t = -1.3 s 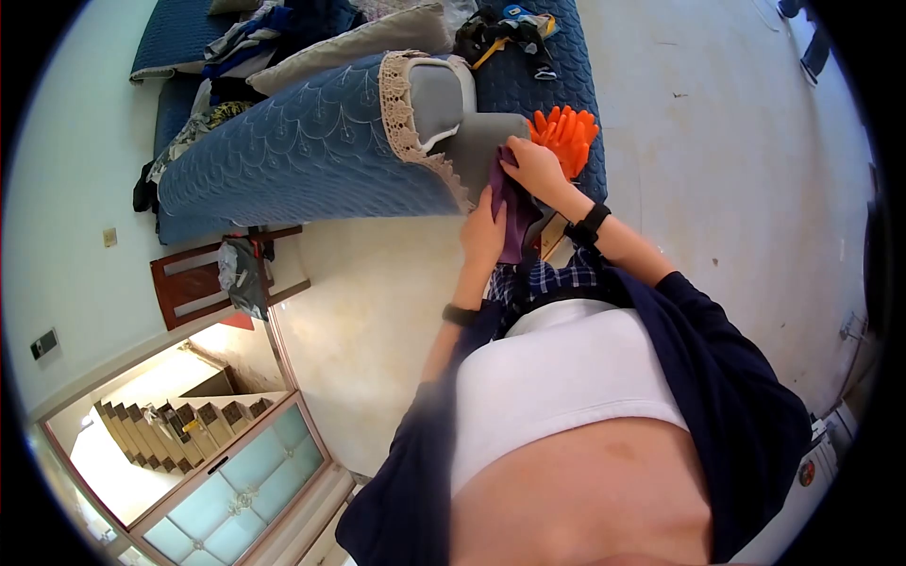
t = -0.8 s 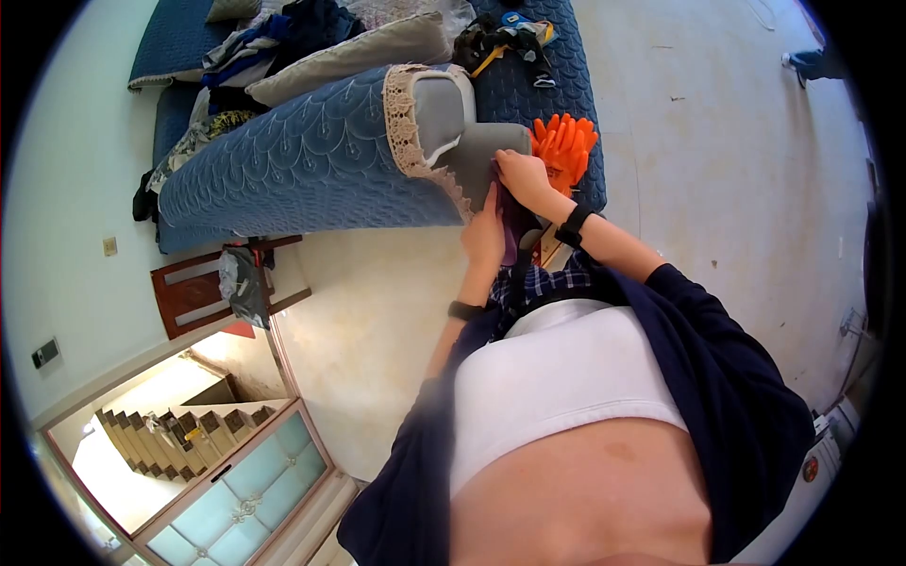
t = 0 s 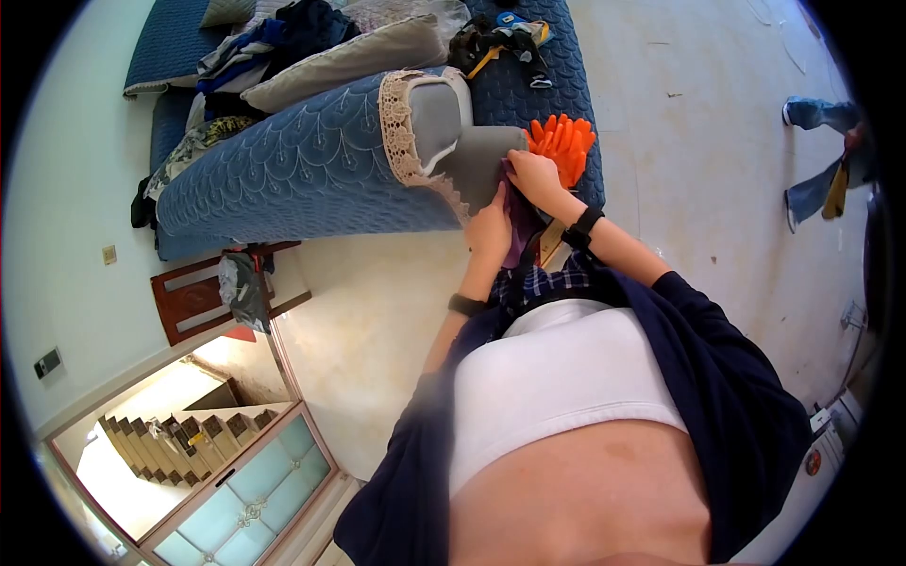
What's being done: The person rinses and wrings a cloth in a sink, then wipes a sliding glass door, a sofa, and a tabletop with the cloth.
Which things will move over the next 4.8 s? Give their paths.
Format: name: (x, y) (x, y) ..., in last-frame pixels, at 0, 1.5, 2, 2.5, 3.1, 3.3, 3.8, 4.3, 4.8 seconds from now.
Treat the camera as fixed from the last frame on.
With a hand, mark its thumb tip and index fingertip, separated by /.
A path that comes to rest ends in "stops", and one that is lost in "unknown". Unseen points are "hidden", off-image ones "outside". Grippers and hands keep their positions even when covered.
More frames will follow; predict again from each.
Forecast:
purple cloth: (520, 219) (478, 206) (484, 196) (481, 181) (501, 231) (501, 221) (497, 233) (495, 205) (498, 201)
left hand: (508, 209)/(503, 184) (468, 184)/(437, 154) (478, 186)/(446, 156) (473, 162)/(440, 137) (498, 229)/(479, 196) (492, 220)/(475, 197) (484, 211)/(481, 198) (484, 183)/(475, 166) (480, 183)/(475, 169)
right hand: (509, 168)/(515, 163) (424, 133)/(427, 118) (447, 126)/(449, 113) (423, 98)/(428, 90) (486, 182)/(492, 172) (502, 176)/(507, 165) (499, 220)/(497, 207) (502, 183)/(489, 172) (490, 153)/(478, 147)

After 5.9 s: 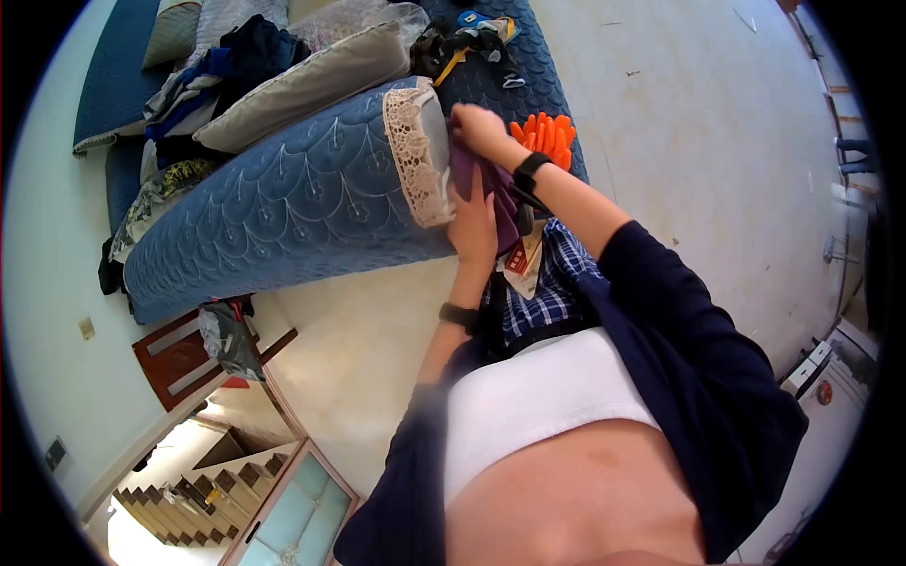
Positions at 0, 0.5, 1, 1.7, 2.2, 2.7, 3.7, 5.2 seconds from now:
purple cloth: (493, 188) (517, 214) (491, 198) (507, 222) (510, 232) (487, 213) (734, 285) (788, 259)
left hand: (490, 195)/(472, 167) (505, 225)/(501, 198) (476, 196)/(461, 173) (482, 211)/(467, 188) (504, 233)/(502, 210) (499, 238)/(499, 221) (725, 275)/(731, 279) (782, 210)/(786, 221)
right hand: (455, 129)/(458, 122) (514, 166)/(516, 155) (465, 141)/(460, 138) (461, 172)/(457, 165) (502, 197)/(494, 188) (496, 198)/(495, 191) (736, 301)/(735, 296) (797, 288)/(797, 292)

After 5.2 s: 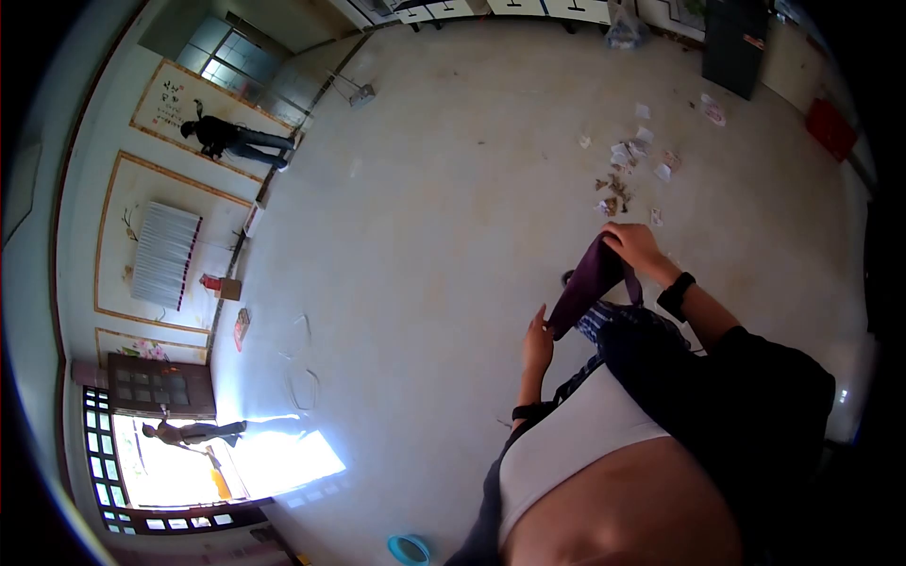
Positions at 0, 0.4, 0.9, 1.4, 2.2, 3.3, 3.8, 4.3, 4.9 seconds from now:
purple cloth: (590, 280) (531, 218) (523, 172) (428, 137) (419, 71) (363, 55) (358, 29) (362, 11) (377, 12)
left hand: (549, 328)/(546, 307) (520, 252)/(514, 253) (486, 189)/(485, 189) (409, 149)/(410, 143) (396, 80)/(400, 78) (353, 73)/(358, 71) (366, 40)/(367, 39) (364, 15)/(366, 15) (376, 8)/(376, 11)
right hand: (607, 240)/(606, 232) (546, 185)/(545, 182) (546, 155)/(545, 145) (446, 125)/(441, 110) (444, 60)/(441, 51) (361, 40)/(357, 37) (351, 18)/(347, 17) (356, 8)/(359, 2) (378, 10)/(386, 6)

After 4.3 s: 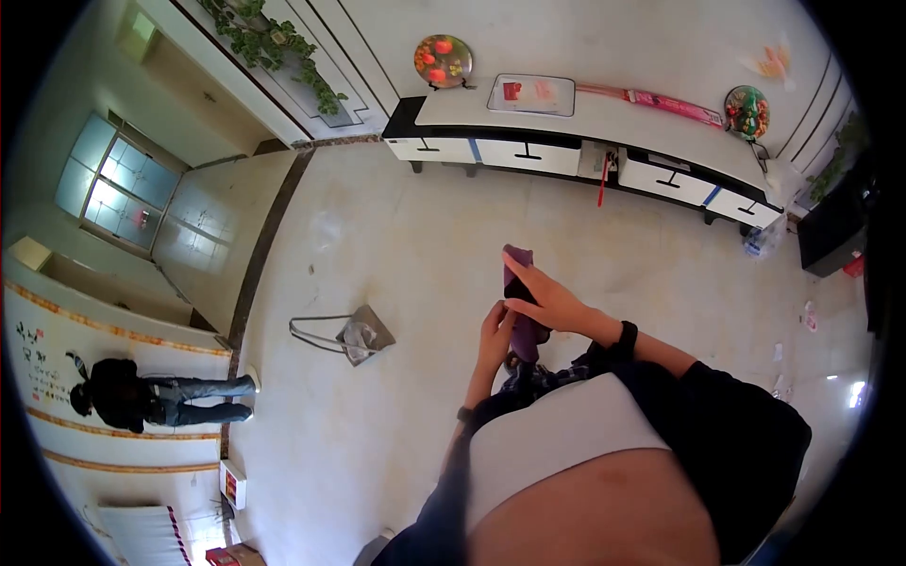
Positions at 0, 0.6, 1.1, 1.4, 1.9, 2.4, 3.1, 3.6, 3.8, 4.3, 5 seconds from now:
purple cloth: (521, 304) (454, 210) (447, 152) (451, 125) (448, 129) (442, 125) (435, 121) (443, 126) (431, 122) (446, 123) (449, 122)
left hand: (513, 308)/(517, 307) (456, 200)/(446, 205) (444, 149)/(438, 145) (446, 121)/(445, 120) (442, 127)/(440, 128) (439, 127)/(439, 130) (432, 123)/(432, 127) (442, 134)/(443, 137) (426, 123)/(426, 125) (445, 127)/(445, 130) (446, 125)/(446, 128)
right hand: (512, 304)/(508, 257) (453, 198)/(462, 179) (451, 144)/(467, 137) (456, 121)/(477, 115) (453, 126)/(464, 116) (441, 117)/(440, 110) (431, 111)/(429, 109) (442, 114)/(438, 109) (431, 112)/(428, 108) (444, 112)/(442, 110) (449, 113)/(446, 110)

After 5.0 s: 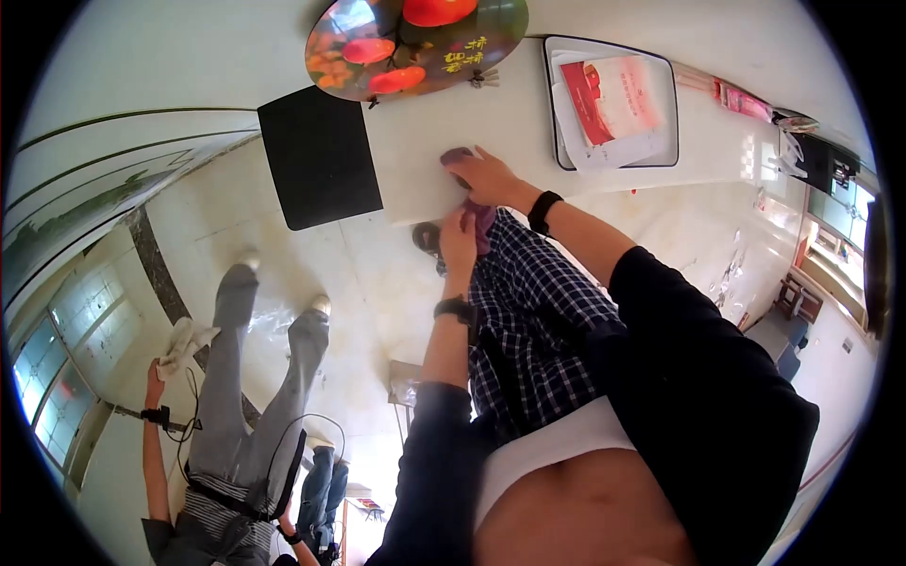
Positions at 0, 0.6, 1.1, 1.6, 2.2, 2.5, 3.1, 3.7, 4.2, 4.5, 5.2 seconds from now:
purple cloth: (480, 214) (433, 211) (467, 224) (413, 230) (416, 239) (456, 216) (408, 270) (414, 267) (421, 260) (468, 236) (474, 240)
left hand: (468, 215)/(461, 209) (421, 208)/(416, 203) (459, 221)/(453, 213) (404, 233)/(400, 227) (408, 240)/(406, 233) (445, 219)/(442, 211) (404, 267)/(405, 262) (408, 263)/(406, 258) (415, 250)/(413, 247) (458, 232)/(455, 228) (467, 228)/(463, 225)
right hand: (465, 186)/(450, 171) (404, 179)/(390, 168) (459, 184)/(450, 164) (407, 193)/(392, 172) (405, 195)/(395, 182) (455, 172)/(449, 157) (392, 239)/(381, 224) (409, 235)/(397, 215) (401, 222)/(392, 207) (466, 193)/(458, 171) (457, 192)/(452, 173)

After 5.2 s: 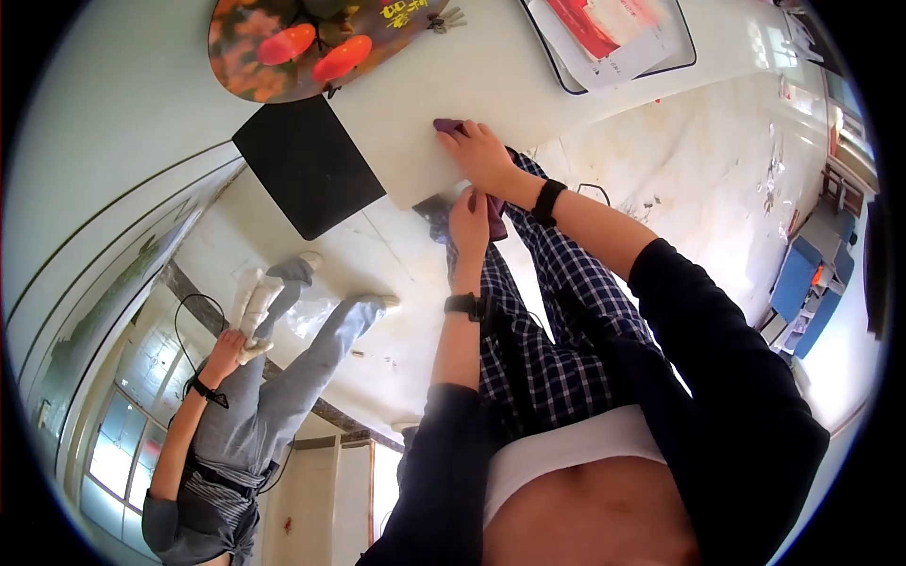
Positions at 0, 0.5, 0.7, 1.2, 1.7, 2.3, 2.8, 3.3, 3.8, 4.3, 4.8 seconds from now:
purple cloth: (491, 202) (497, 219) (483, 202) (490, 211) (482, 201) (463, 184) (455, 209) (428, 206) (539, 180) (470, 186) (512, 202)
left hand: (480, 191)/(476, 188) (490, 213)/(488, 208) (473, 200)/(470, 193) (482, 209)/(478, 204) (474, 198)/(469, 194) (452, 181)/(448, 176) (445, 210)/(445, 206) (419, 212)/(416, 205) (529, 179)/(523, 176) (454, 189)/(452, 187) (499, 189)/(494, 184)
right hand: (456, 155)/(443, 136) (484, 174)/(464, 156) (458, 160)/(443, 141) (482, 170)/(458, 150) (473, 163)/(455, 143) (442, 137)/(428, 121) (436, 169)/(420, 144) (406, 168)/(385, 150) (542, 141)/(531, 110) (473, 145)/(460, 121) (493, 143)/(483, 123)

